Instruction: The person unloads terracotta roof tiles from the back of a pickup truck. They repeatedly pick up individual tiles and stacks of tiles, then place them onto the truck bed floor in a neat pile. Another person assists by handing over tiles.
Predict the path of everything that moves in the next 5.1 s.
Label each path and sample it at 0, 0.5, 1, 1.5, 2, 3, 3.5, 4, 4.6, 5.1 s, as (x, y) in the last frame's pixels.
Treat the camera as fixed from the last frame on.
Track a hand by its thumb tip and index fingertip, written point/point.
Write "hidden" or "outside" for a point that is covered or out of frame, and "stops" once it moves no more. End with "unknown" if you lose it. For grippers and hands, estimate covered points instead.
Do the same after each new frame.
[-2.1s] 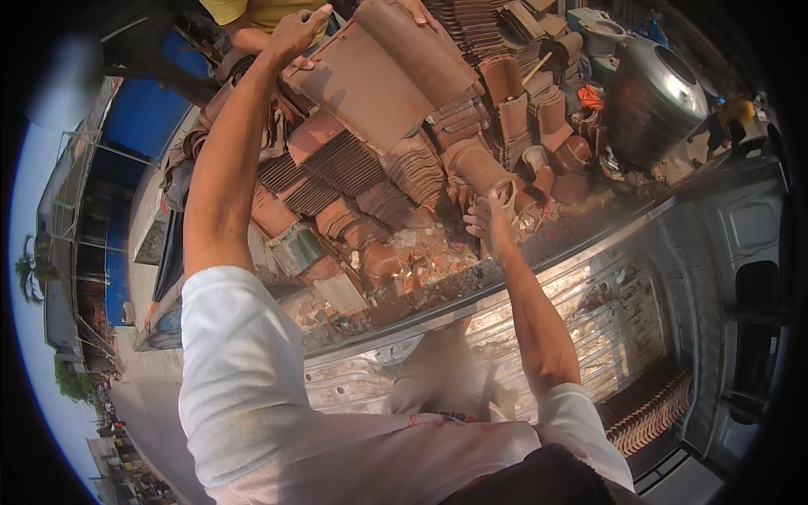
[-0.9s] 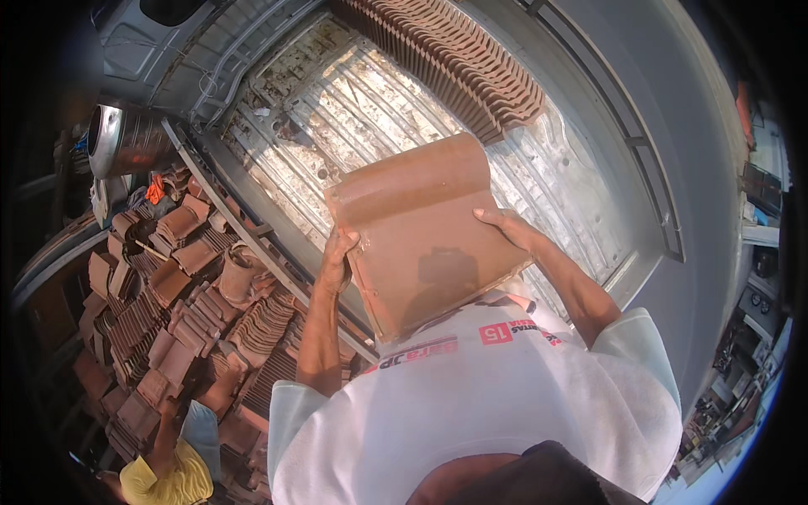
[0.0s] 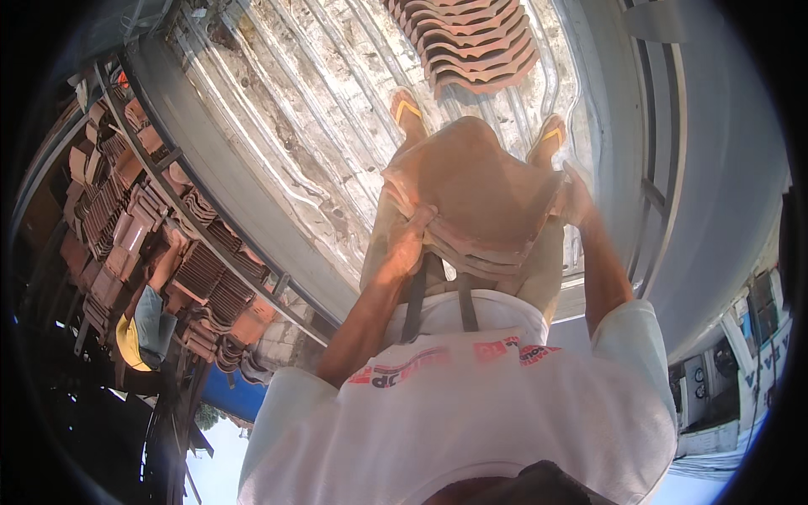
stack of terracotta roof tiles: (473, 199) (492, 117) (511, 109) (509, 95) (516, 104) (488, 89) stops
stack of terracotta roof tiles: hidden hidden hidden hidden hidden hidden hidden hidden (124, 307) (142, 294)
left hand: (433, 212)/(426, 195) (480, 119)/(466, 117) (419, 124)/(444, 124) (437, 97)/(455, 98) (436, 101)/(452, 101) (434, 156)/(456, 152) (372, 262)/(382, 257) (245, 283)/(252, 275) (121, 341)/(124, 337) (121, 315)/(128, 299)
right hand: (564, 163)/(535, 175) (534, 88)/(520, 90) (549, 71)/(529, 75) (550, 53)/(533, 60) (556, 46)/(544, 58) (570, 107)/(566, 119) (593, 222)/(602, 231) (343, 78)/(358, 69) (132, 257)/(143, 241) (136, 271)/(141, 273)

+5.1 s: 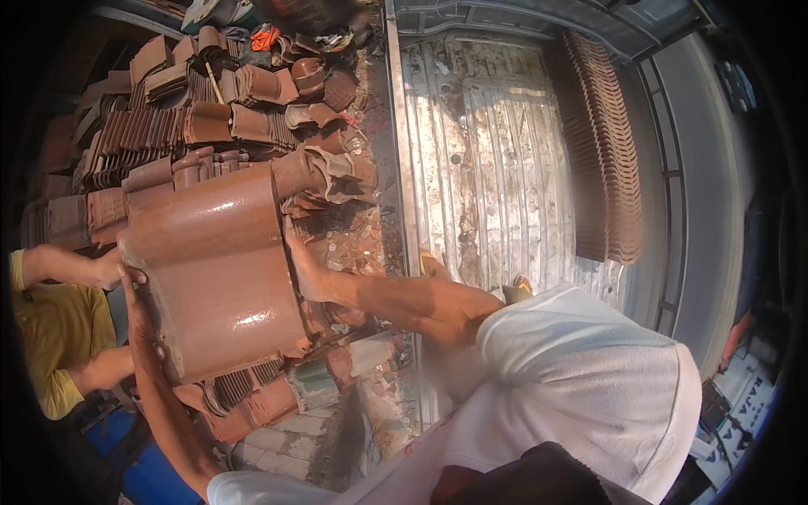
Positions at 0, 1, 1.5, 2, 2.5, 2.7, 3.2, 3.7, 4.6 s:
stack of terracotta roof tiles: (215, 271) (609, 353) (611, 321) (614, 285) (616, 277) (615, 279) (619, 277) (612, 273) (612, 273)
left hand: (124, 267)/(148, 255) (600, 340)/(586, 327) (609, 321)/(601, 321) (605, 287)/(594, 288) (603, 269)/(596, 272) (604, 270)/(596, 272) (605, 271)/(598, 274) (586, 315)/(580, 315) (335, 377)/(314, 369)
right hand: (295, 222)/(262, 236) (625, 346)/(611, 345) (628, 317)/(616, 317) (628, 270)/(618, 272) (630, 258)/(618, 262) (625, 254)/(615, 255) (633, 255)/(618, 259) (645, 314)/(643, 317) (501, 155)/(504, 158)

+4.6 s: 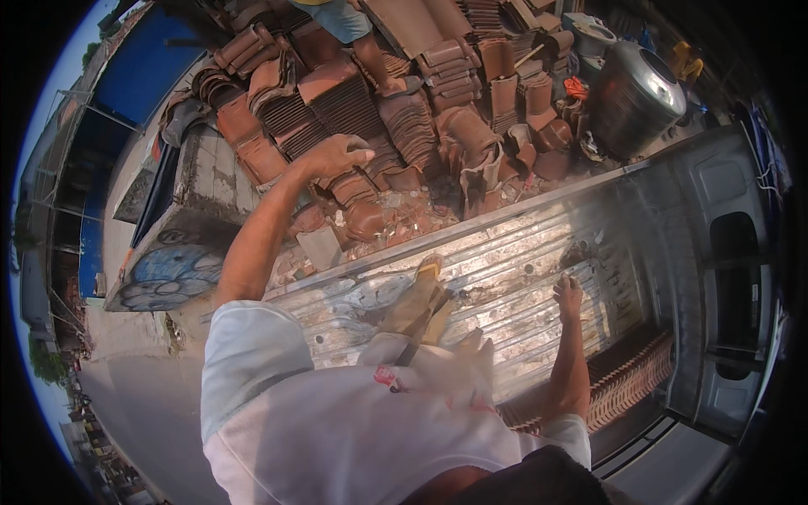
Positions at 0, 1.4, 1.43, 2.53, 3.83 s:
stack of terracotta roof tiles: (414, 20) (416, 412) (410, 429) (437, 490) (489, 480)
left hand: (370, 154)/(362, 146) (464, 288)/(463, 289) (465, 314)/(466, 308) (407, 467)/(406, 458) (461, 461)/(456, 452)
right hand: (561, 274)/(559, 280) (433, 431)/(434, 406) (427, 441)/(430, 415) (425, 478)/(418, 468) (477, 473)/(469, 464)

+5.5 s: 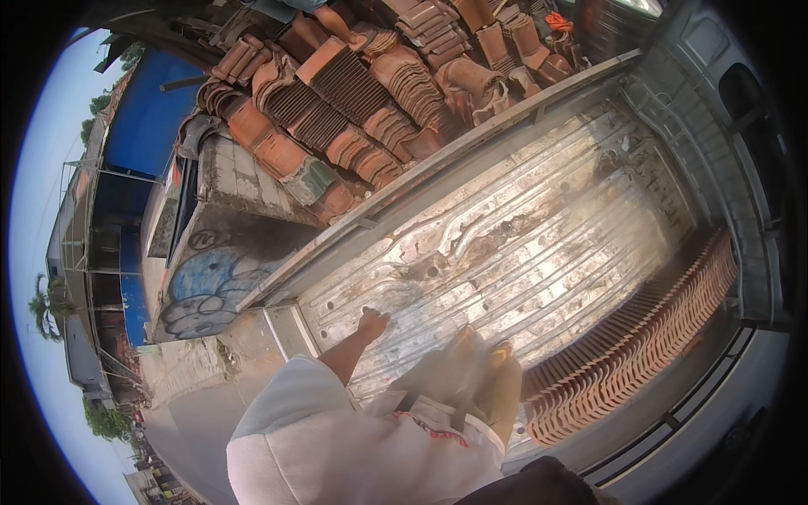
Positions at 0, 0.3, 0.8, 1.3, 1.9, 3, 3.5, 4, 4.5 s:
stack of terracotta roof tiles: hidden hidden hidden outside (352, 16) (428, 270) (434, 403) (448, 431) (476, 446)
left hand: (384, 321)/(375, 322) (415, 301)/(409, 301) (414, 236)/(407, 248) (366, 103)/(359, 111) outside (418, 162)/(455, 175) (458, 352)/(477, 333) (455, 426)/(460, 396) (465, 440)/(459, 424)
right hand: (501, 435)/(498, 437) (553, 374)/(549, 380) (620, 128)/(616, 136) (525, 177)/(527, 188) (426, 42)/(408, 48) (493, 367)/(504, 337) (478, 444)/(479, 412) (494, 429)/(482, 410) (476, 467)/(460, 461)

